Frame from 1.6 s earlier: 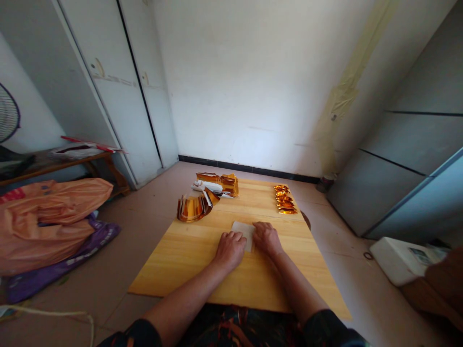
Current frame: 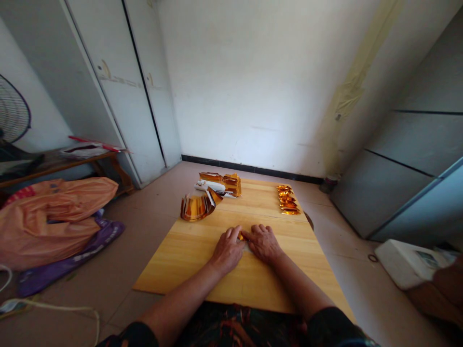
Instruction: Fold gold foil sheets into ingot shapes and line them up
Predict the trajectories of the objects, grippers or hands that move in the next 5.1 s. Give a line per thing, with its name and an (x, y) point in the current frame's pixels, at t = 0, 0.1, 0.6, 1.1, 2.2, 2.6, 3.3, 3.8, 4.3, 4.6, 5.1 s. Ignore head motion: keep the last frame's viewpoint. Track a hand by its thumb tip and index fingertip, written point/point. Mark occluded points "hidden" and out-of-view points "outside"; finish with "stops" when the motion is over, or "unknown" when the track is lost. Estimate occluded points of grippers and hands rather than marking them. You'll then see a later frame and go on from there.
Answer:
left hand: (241, 246)/(244, 246) (241, 247)/(244, 246) (242, 248)/(246, 244) (243, 249)/(247, 242) (242, 249)/(247, 241) (241, 249)/(246, 241) (241, 249)/(247, 239) stops
right hand: (249, 242)/(242, 233) (250, 241)/(243, 233) (267, 241)/(260, 233) (255, 251)/(251, 244) (257, 247)/(251, 236) (248, 255)/(246, 236) (256, 252)/(254, 238) (250, 251)/(246, 247) (251, 249)/(248, 242) (248, 249)/(247, 245) (249, 244)/(248, 245)

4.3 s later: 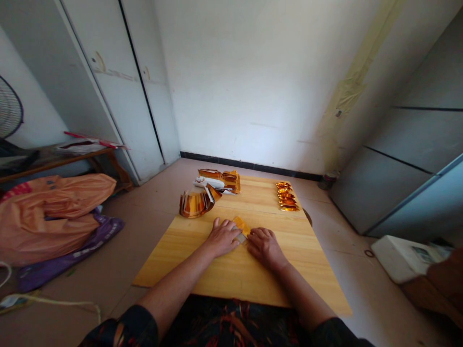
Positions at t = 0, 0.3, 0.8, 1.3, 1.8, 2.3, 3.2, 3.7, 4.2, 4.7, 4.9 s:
right hand: (250, 245)/(247, 238) (247, 245)/(246, 241) (247, 240)/(247, 241) (244, 242)/(247, 239) (245, 243)/(246, 240) (248, 234)/(249, 238) stops

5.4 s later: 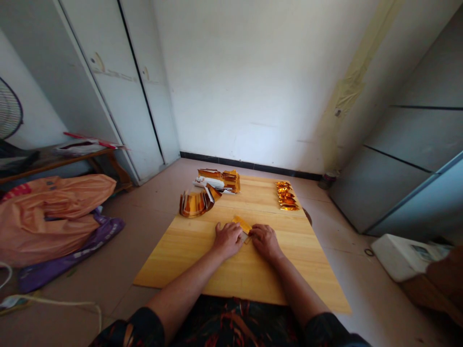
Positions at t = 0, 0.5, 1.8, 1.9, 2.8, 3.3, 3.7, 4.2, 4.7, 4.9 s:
left hand: (240, 238)/(240, 238) (241, 239)/(246, 232) (236, 231)/(241, 233) (238, 231)/(241, 233) (236, 232)/(242, 229) (239, 231)/(240, 233) (238, 230)/(237, 234) (235, 228)/(236, 232) (236, 227)/(237, 230) (235, 227)/(237, 229)
right hand: (256, 237)/(248, 234) (252, 243)/(248, 236) (252, 234)/(245, 229) (251, 235)/(244, 232) (242, 232)/(243, 234) (243, 234)/(242, 230) (245, 230)/(244, 231) (245, 226)/(246, 229) stops

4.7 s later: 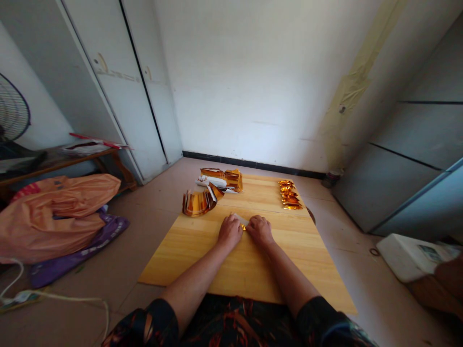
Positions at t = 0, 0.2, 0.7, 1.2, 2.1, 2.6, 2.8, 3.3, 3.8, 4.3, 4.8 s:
left hand: (239, 226)/(240, 229) (238, 226)/(240, 228) (239, 227)/(240, 226) (239, 226)/(241, 227) (235, 229)/(237, 234) (233, 231)/(239, 233) (233, 232)/(239, 231) (233, 234)/(240, 232) (234, 234)/(239, 233) (237, 231)/(237, 232) (237, 231)/(238, 231)
right hand: (249, 225)/(249, 229) (250, 225)/(248, 228) (251, 226)/(249, 228) (252, 227)/(249, 226) (244, 238)/(239, 239) (241, 236)/(239, 233) (241, 233)/(240, 235) (243, 232)/(235, 231) (243, 230)/(242, 232) (243, 228)/(243, 231) (242, 228)/(243, 228)

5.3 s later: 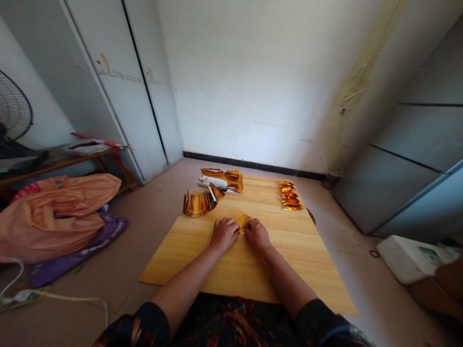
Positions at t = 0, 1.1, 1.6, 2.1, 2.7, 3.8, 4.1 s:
right hand: (246, 229)/(245, 229) (244, 239)/(243, 238) (245, 232)/(244, 235) (247, 236)/(245, 237) (246, 231)/(242, 234) stops

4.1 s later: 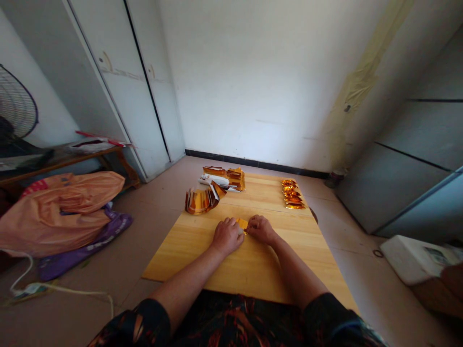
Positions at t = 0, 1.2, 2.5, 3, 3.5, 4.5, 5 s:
left hand: (241, 234)/(238, 230) (240, 232)/(239, 230) (242, 234)/(239, 230) (245, 232)/(240, 228) (244, 231)/(239, 226) (238, 231)/(244, 223) (238, 231)/(244, 222)
right hand: (247, 229)/(247, 231) (248, 230)/(248, 229) (250, 229)/(248, 229) (252, 231)/(250, 231) (252, 229)/(250, 226) (245, 238)/(241, 238) (242, 240)/(240, 241)

